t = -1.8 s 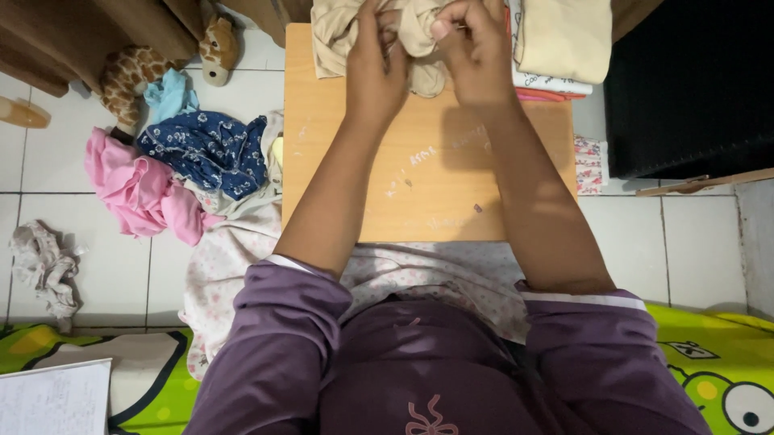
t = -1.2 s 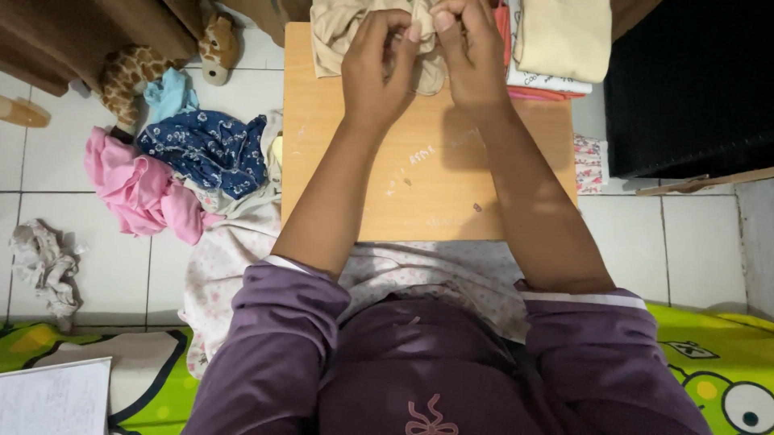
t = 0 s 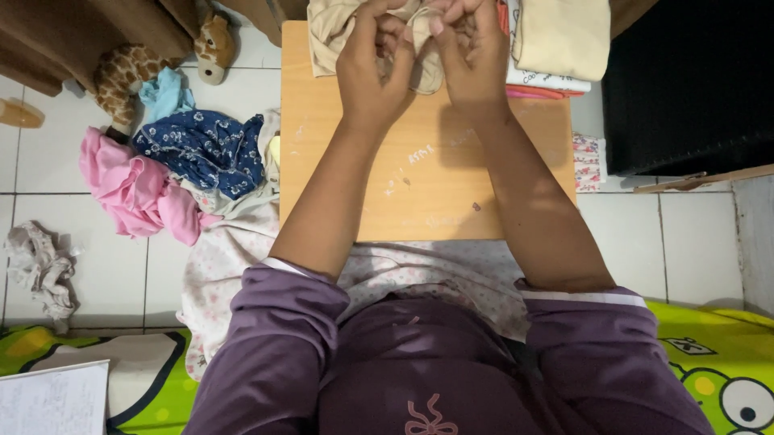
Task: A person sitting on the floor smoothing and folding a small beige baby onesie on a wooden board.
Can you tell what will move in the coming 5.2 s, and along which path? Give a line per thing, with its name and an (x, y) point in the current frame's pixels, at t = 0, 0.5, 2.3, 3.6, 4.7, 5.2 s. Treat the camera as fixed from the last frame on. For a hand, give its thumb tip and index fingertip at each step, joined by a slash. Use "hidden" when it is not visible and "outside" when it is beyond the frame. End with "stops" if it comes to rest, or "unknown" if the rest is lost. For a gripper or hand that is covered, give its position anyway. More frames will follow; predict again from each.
beige baby onesie: (417, 39) (416, 39) outside (377, 84) (382, 129) (380, 123)
left hand: (405, 37)/(398, 8) (390, 38)/(408, 25) outside (230, 112)/(201, 24) (296, 199)/(290, 174) (285, 178)/(301, 162)
right hand: (436, 19)/(448, 21) (442, 23)/(439, 26) outside (500, 35)/outside (468, 152)/(460, 150) (433, 155)/(417, 130)

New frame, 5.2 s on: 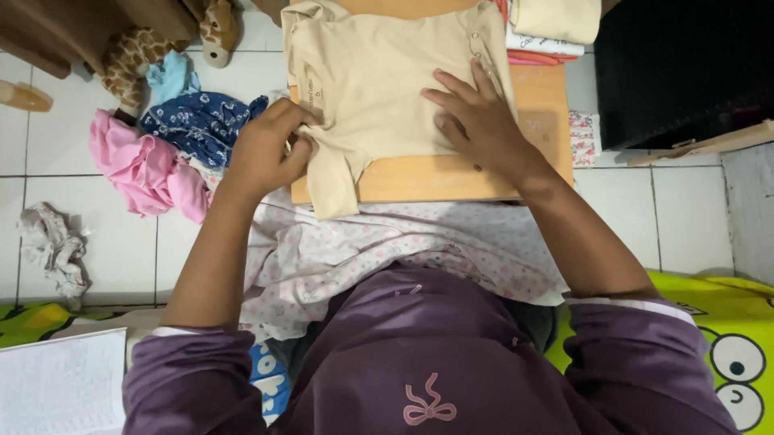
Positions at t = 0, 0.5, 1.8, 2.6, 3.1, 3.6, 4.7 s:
beige baby onesie: (389, 87) (387, 88) (388, 114) (406, 94) (420, 108) (434, 109) (426, 115)
left hand: (301, 139)/(316, 125) (305, 133)/(305, 128) (310, 38)/(300, 32) (387, 110)/(400, 77) (428, 197)/(442, 157) (445, 185)/(437, 175) (410, 110)/(391, 58)
right hand: (439, 118)/(423, 95) (436, 120)/(423, 92) (334, 69)/(319, 55) (448, 66)/(437, 48) (494, 145)/(529, 156) (538, 116)/(543, 117) (520, 96)/(535, 100)

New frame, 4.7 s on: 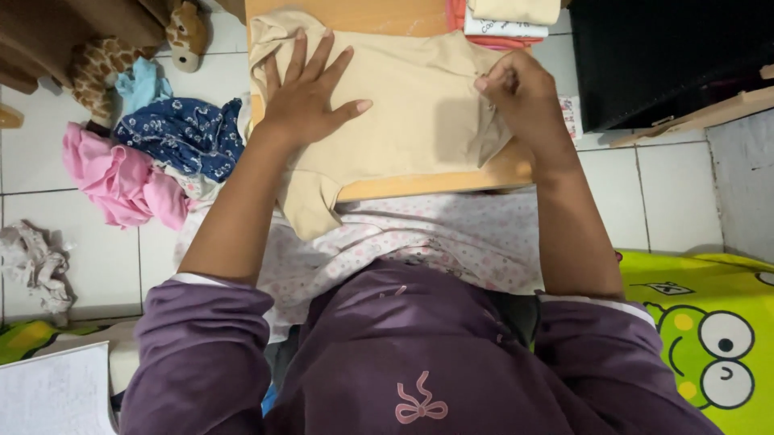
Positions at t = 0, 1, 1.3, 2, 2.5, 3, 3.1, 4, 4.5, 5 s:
beige baby onesie: (387, 106) (379, 104) (386, 100) (373, 112) (370, 105) (372, 93) (372, 92) (353, 120) (354, 117) (363, 116)
left hand: (369, 103)/(348, 50) (476, 131)/(483, 90) (494, 140)/(496, 95) (301, 221)/(310, 196) (263, 168)/(275, 168) (287, 127)/(295, 104) (273, 117)/(294, 106) (293, 158)/(288, 120) (271, 154)/(271, 123) (277, 163)/(300, 156)
right hand: (482, 81)/(497, 85) (527, 89)/(545, 90) (492, 94)/(500, 79) (481, 167)/(481, 139) (480, 156)/(477, 147) (467, 113)/(468, 93) (469, 103)/(467, 88) (361, 116)/(362, 87) (369, 54)/(351, 41) (447, 126)/(438, 135)

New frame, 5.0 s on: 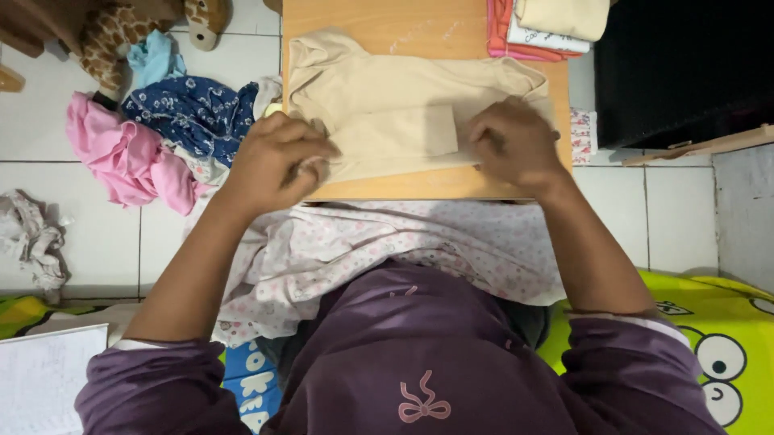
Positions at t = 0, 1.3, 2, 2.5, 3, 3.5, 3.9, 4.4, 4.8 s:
beige baby onesie: (405, 115) (414, 124) (413, 124) (430, 115) (397, 126) (399, 127) (404, 125) (418, 125) (427, 120)
left hand: (316, 155)/(337, 150) (336, 143)/(334, 117) (310, 181)/(307, 132) (297, 145)/(295, 130) (293, 119)/(307, 109) (299, 113)/(308, 104) (333, 113)/(345, 81) (390, 129)/(386, 79) (398, 111)/(392, 62)
right hand: (486, 133)/(477, 142) (518, 117)/(496, 99) (482, 126)/(489, 90) (343, 145)/(325, 107) (448, 86)/(464, 77) (452, 118)/(457, 89) (470, 107)/(461, 84) (446, 142)/(443, 93) (545, 75)/(549, 66)

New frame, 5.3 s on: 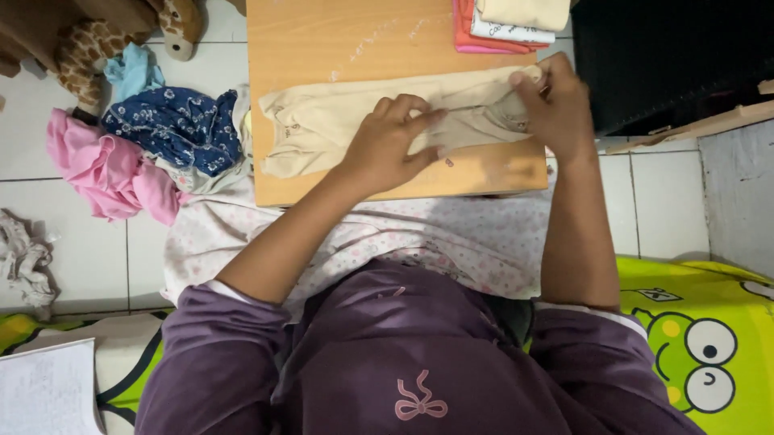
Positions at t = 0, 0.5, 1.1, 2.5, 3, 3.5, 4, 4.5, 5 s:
beige baby onesie: (363, 115) (326, 117) (349, 122) (321, 121) (321, 115) (374, 63) (377, 61) (374, 56) (385, 39)
left hand: (437, 148)/(442, 109) (383, 87)/(390, 90) (363, 136)/(359, 84) (273, 100)/(279, 65) (291, 104)/(264, 45) (330, 59)/(330, 29) (352, 22)/(339, 8) (364, 21)/outside (353, 57)/(333, 4)
right hand: (517, 76)/(542, 86) (395, 97)/(383, 91) (368, 137)/(349, 114) (319, 160)/(295, 111) (319, 157)/(302, 96) (396, 31)/outside (401, 11)/(409, 17) (394, 25)/(369, 7) (369, 53)/(340, 15)

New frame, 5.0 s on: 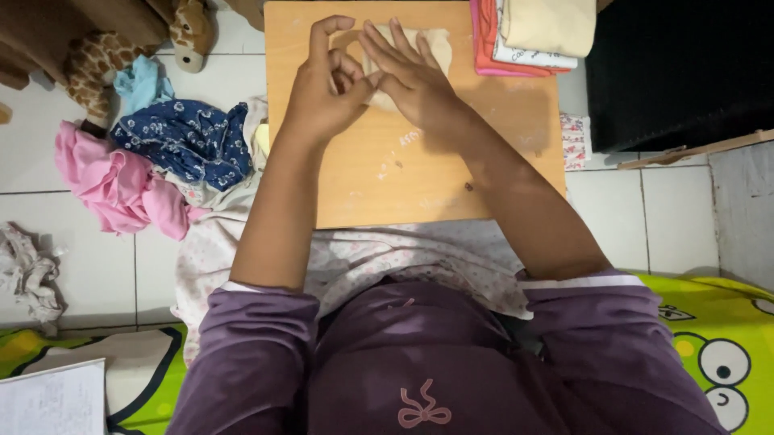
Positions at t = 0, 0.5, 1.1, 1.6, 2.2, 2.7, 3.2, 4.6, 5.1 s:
beige baby onesie: (405, 63) (396, 88) (406, 79) (411, 87) (392, 75) (387, 86) (399, 81) (409, 79) (397, 66)
left hand: (373, 82)/(355, 29) (365, 100)/(375, 80) (381, 80)/(384, 44) (403, 65)/(392, 19) (360, 33)/(350, 2) (379, 49)/(373, 9) (384, 48)/(373, 39) (403, 46)/outside (366, 33)/outside
right hand: (387, 76)/(359, 38) (382, 58)/(359, 36) (423, 31)/outside (384, 49)/(383, 9) (402, 47)/(402, 10) (395, 72)/(377, 26) (412, 45)/(394, 3) (417, 50)/outside (419, 46)/outside

